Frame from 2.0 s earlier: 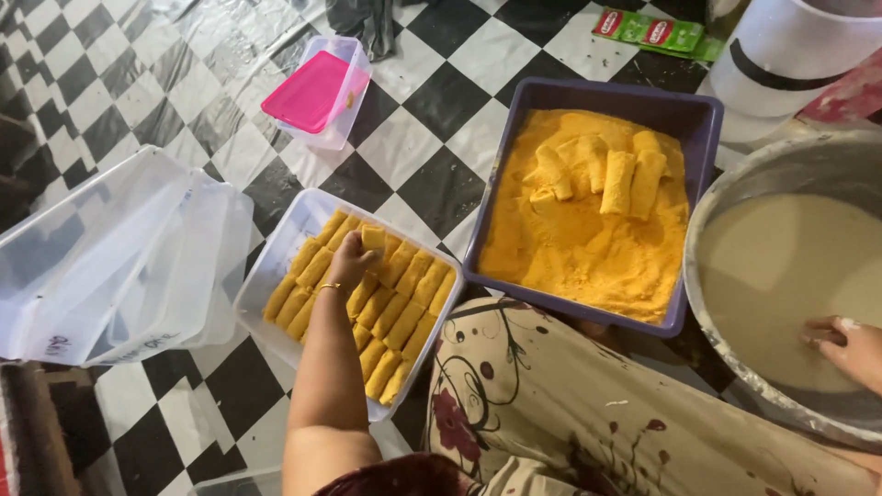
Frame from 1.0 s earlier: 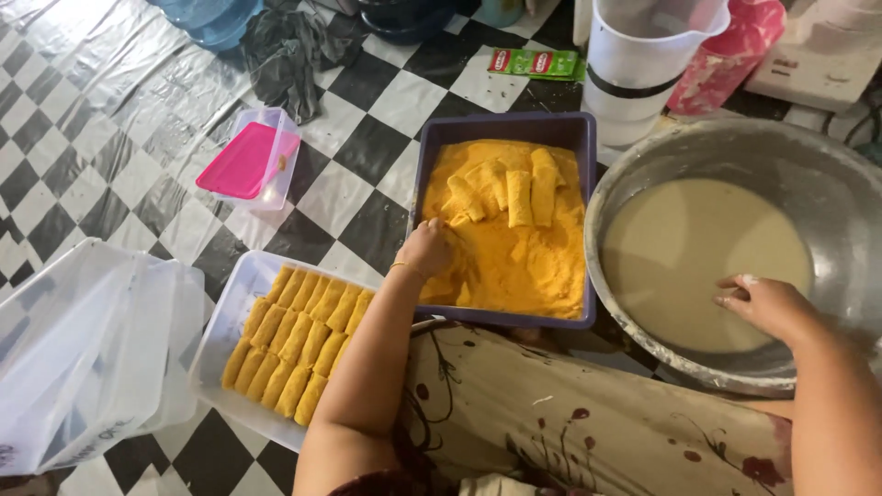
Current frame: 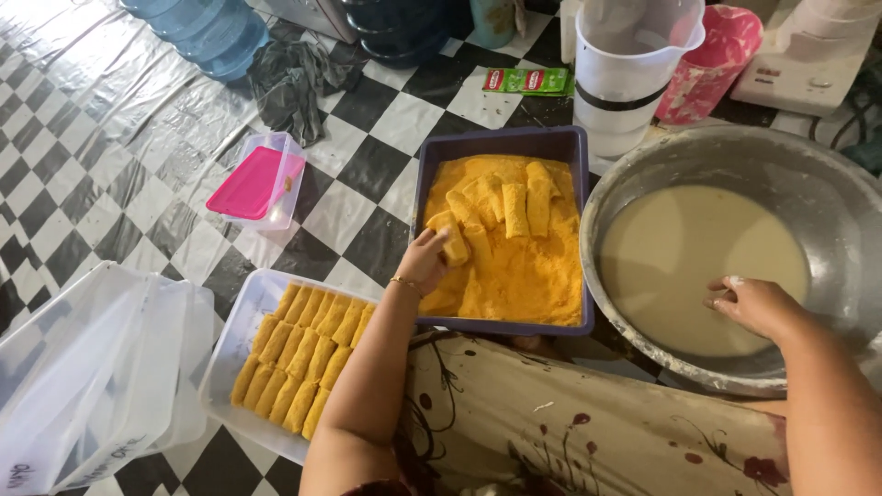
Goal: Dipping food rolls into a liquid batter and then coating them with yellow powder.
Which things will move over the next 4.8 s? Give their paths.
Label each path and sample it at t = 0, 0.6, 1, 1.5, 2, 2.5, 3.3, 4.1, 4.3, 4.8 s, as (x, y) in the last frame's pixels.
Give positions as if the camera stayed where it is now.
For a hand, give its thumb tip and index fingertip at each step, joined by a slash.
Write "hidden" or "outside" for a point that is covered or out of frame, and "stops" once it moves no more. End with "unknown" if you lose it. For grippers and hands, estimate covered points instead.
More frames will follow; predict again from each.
yellow coated roll: (449, 238) (336, 250) (313, 286) (326, 288) (321, 296) (317, 305) stops
yellow coated roll: (478, 245) (478, 245) (478, 245) (478, 245) (478, 245) (482, 235) (358, 251) (300, 294) stops
yellow coated roll: (493, 197) (493, 197) (493, 197) (493, 197) (493, 197) (493, 197) (493, 197) (493, 197) (493, 197) (467, 181)
left hand: (445, 232)/(452, 226) (338, 269)/(332, 249) (310, 297)/(301, 281) (322, 289)/(315, 278) (316, 279)/(310, 271) (489, 246)/(476, 236) (353, 257)/(355, 244) (300, 301)/(293, 283) (293, 291)/(288, 287) (464, 180)/(465, 171)
right hand: (714, 306)/(718, 292) (729, 303)/(730, 291) (736, 314)/(733, 296) (734, 312)/(733, 297) (726, 309)/(723, 293) (721, 306)/(722, 289) (732, 317)/(728, 299) (744, 324)/(745, 304) (733, 324)/(732, 308) (715, 319)/(716, 304)

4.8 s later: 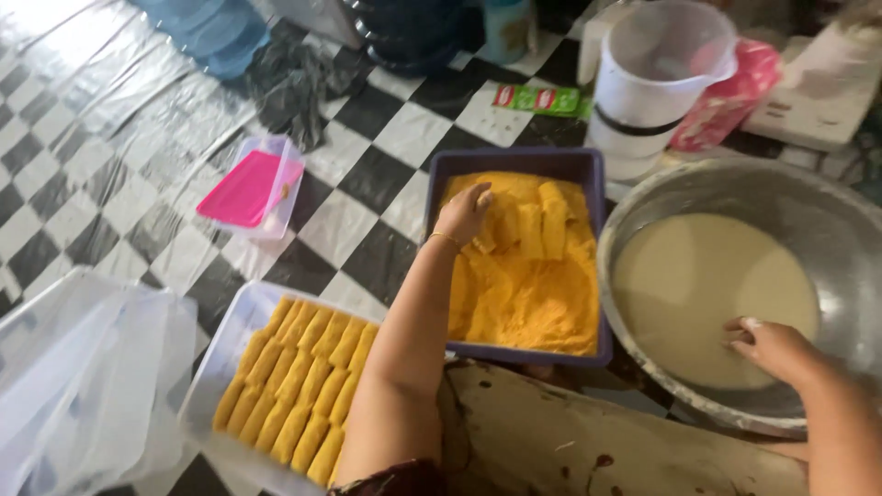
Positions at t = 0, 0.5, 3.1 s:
yellow coated roll: (481, 227) (486, 252) (486, 252)
yellow coated roll: (487, 201) (469, 222) (280, 299)
left hand: (488, 201)/(488, 191) (473, 232)/(470, 237) (284, 302)/(275, 295)
right hand: (735, 348)/(734, 332) (734, 344)/(730, 330) (756, 341)/(749, 315)

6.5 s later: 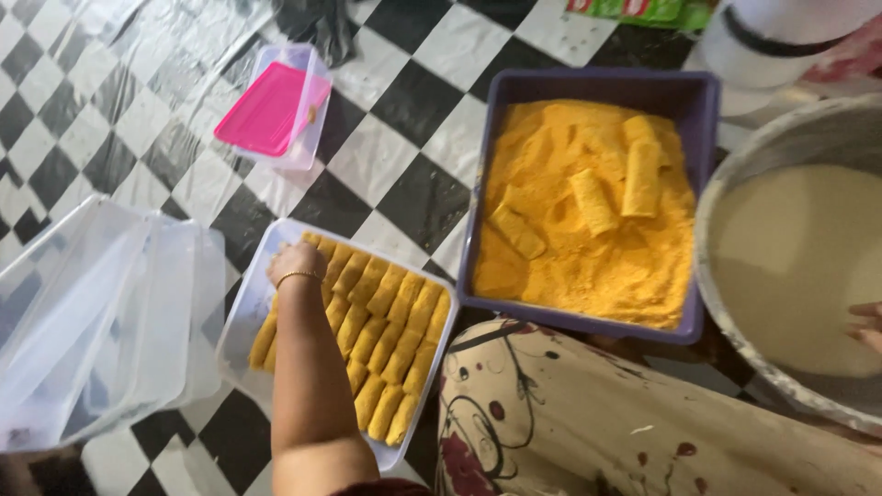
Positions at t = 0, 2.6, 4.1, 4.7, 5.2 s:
yellow coated roll: (517, 230) (409, 369) (409, 397) hidden hidden
left hand: (310, 260)/(303, 255) (409, 385)/(409, 376) (395, 365)/(384, 348) (400, 402)/(396, 408) (622, 202)/(628, 192)
right hand: (848, 327)/(850, 302) (841, 287)/(842, 269) (827, 300)/(829, 281) (828, 298)/(833, 281) (838, 308)/(846, 288)

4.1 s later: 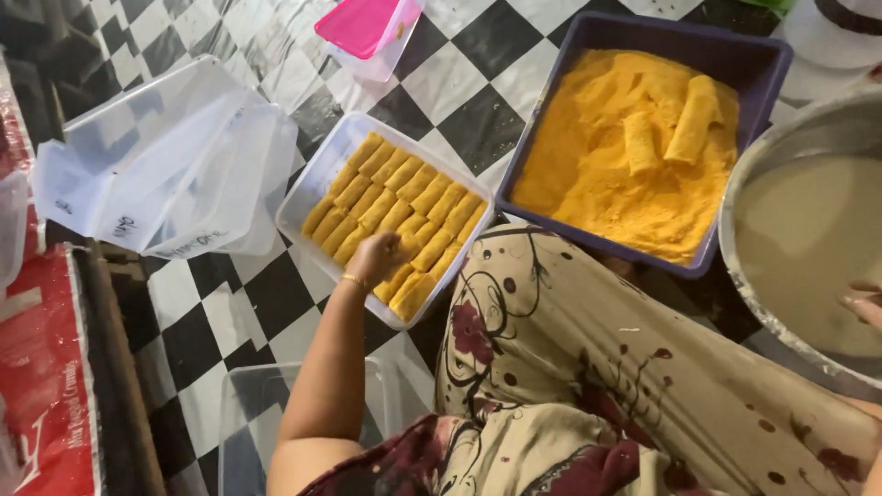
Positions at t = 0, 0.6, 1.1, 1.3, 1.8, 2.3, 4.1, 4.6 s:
yellow coated roll: (641, 143) (641, 143) (641, 143) (641, 143) (668, 156) (639, 189) (626, 169) (626, 169)
yellow coated roll: (690, 128) (690, 128) (690, 128) (690, 128) (660, 113) (599, 159) (381, 259) hidden
left hand: (405, 264)/(399, 247) (403, 290)/(398, 296) (649, 120)/(658, 112) (718, 92)/(716, 95) (677, 114)/(658, 116) (627, 172)/(615, 164) (361, 268)/(358, 259) (565, 176)/(573, 166)
right hand: (835, 298)/(843, 282) (837, 293)/(847, 280) (840, 295)/(856, 279) (841, 299)/(851, 281) (853, 294)/(856, 283) (846, 295)/(854, 283) (834, 279)/(845, 262) (828, 286)/(840, 274)

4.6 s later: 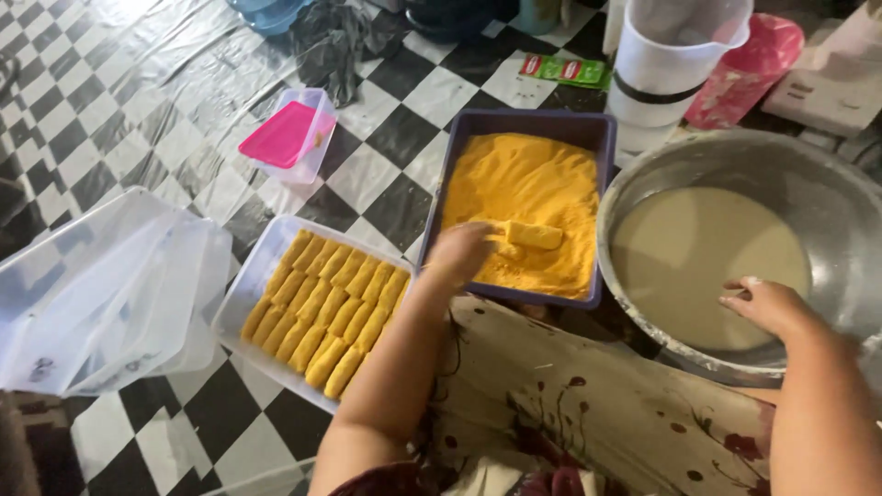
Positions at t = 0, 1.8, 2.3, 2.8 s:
yellow coated roll: (533, 236) (319, 341) (326, 334) hidden
left hand: (482, 244)/(488, 236) (326, 338)/(321, 321) (329, 336)/(318, 333) (354, 291)/(356, 281)

